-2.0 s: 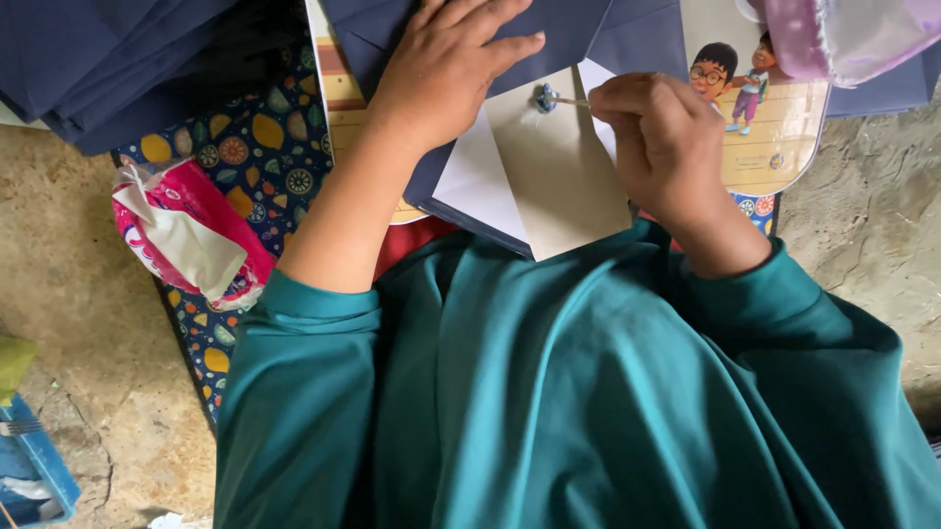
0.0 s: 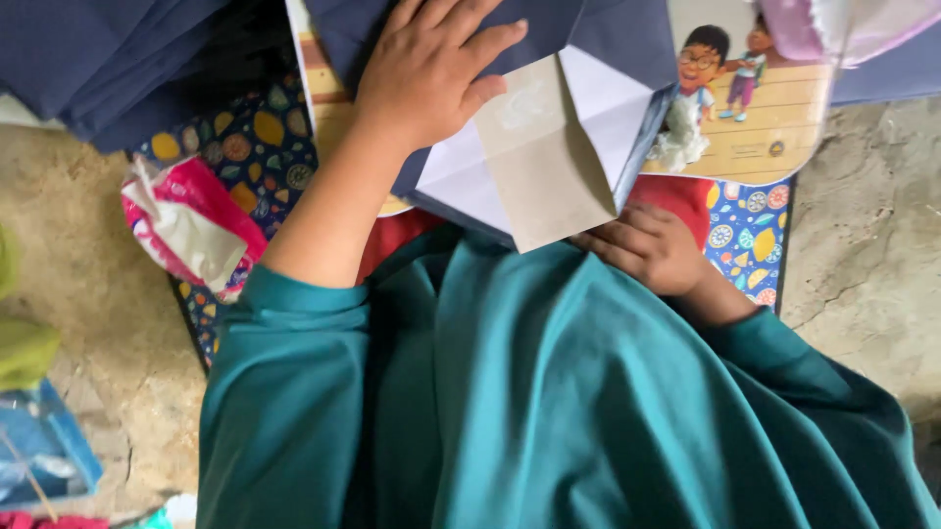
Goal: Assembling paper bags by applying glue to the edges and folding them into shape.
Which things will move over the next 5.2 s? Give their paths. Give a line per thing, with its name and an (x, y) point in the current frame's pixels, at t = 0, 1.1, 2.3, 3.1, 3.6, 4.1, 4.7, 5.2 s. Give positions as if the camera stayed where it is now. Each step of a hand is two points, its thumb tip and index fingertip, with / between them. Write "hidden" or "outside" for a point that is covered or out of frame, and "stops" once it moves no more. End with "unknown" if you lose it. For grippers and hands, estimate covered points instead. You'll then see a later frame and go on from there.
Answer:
navy POLO paper bag: (507, 73) (479, 6) (494, 7) outside outside outside outside outside
crumpled white tissue wad: (678, 140) (678, 140) (678, 140) (511, 33) (494, 33) outside (666, 68) (460, 70)
left hand: (507, 81)/(519, 27) (468, 72)/outside (448, 82)/(466, 17) (443, 86)/(438, 3) (441, 87)/(424, 1) (433, 81)/outside (434, 82)/outside (394, 38)/outside
right hand: (604, 256)/(588, 235) (497, 105)/(481, 73) (666, 136)/(671, 96) (519, 28)/(495, 28) (518, 27)/(494, 25) (559, 3)/outside (674, 87)/(649, 67) (468, 78)/(447, 63)

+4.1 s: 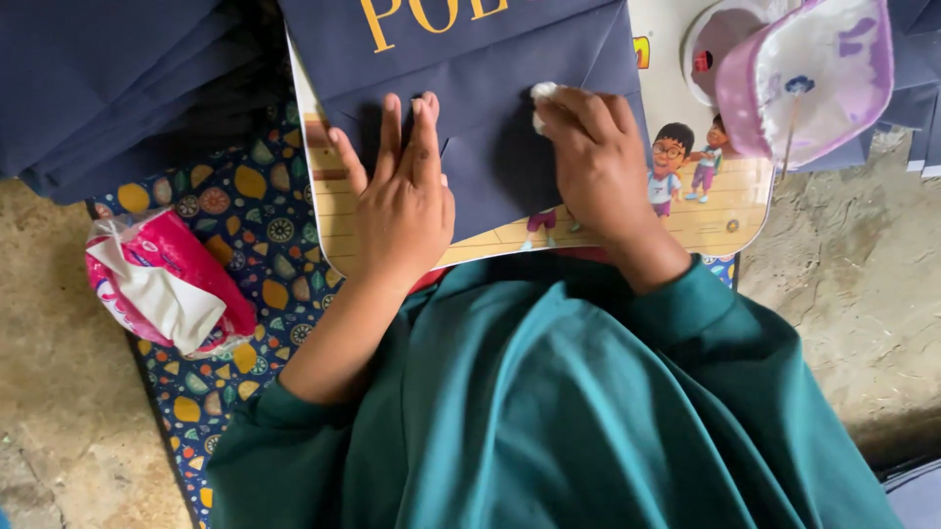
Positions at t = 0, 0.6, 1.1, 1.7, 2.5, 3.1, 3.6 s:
navy POLO paper bag: (470, 88) (479, 92) (480, 102) (484, 99) (471, 99) (490, 92) (487, 88)
crumpled white tissue wad: (547, 106) (637, 165) (458, 166) (385, 271) (414, 193) (437, 132) (587, 58)
left hand: (433, 173)/(423, 106) (434, 174)/(426, 105) (397, 134)/(399, 46) (398, 131)/(392, 53) (226, 133)/(260, 24) (442, 169)/(386, 50) (438, 168)/(395, 55)
right hand: (551, 118)/(533, 111) (646, 185)/(625, 168) (469, 176)/(451, 164) (398, 292)/(377, 278) (349, 137)/(339, 129) (452, 156)/(430, 139) (608, 80)/(578, 69)

